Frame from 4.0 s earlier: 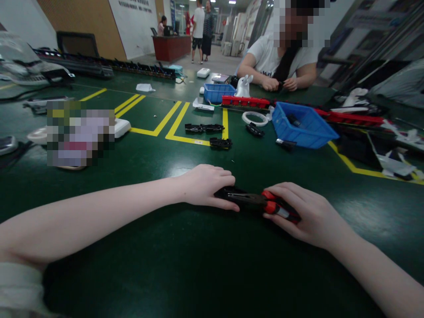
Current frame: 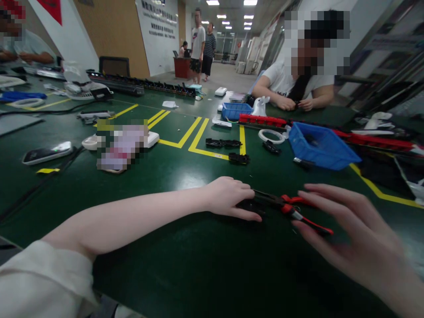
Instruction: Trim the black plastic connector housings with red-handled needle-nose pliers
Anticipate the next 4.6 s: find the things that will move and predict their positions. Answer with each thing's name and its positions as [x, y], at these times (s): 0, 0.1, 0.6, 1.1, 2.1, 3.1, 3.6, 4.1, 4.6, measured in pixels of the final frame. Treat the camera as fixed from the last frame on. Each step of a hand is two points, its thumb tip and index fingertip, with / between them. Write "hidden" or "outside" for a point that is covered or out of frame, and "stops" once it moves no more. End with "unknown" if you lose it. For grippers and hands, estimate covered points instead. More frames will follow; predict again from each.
red-handled needle-nose pliers: [285, 205] [283, 205] [288, 203] [304, 206] [290, 221] [287, 221] [289, 220] [286, 220] [290, 220]
right hand: [301, 222]/[301, 196] [291, 217]/[291, 190] [293, 215]/[294, 194] [310, 217]/[314, 198] [298, 229]/[298, 209] [295, 229]/[293, 212] [296, 228]/[296, 211] [295, 227]/[294, 211] [299, 226]/[298, 210]

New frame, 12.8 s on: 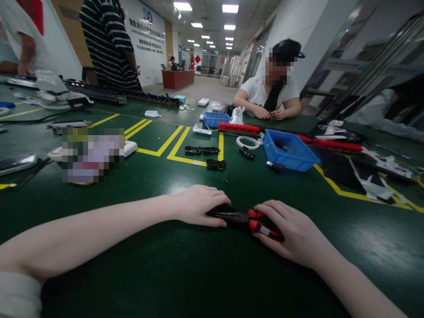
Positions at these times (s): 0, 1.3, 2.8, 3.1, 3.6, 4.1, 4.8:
left hand: [225, 226]/[229, 207] [227, 229]/[221, 211] [227, 231]/[217, 212] stops

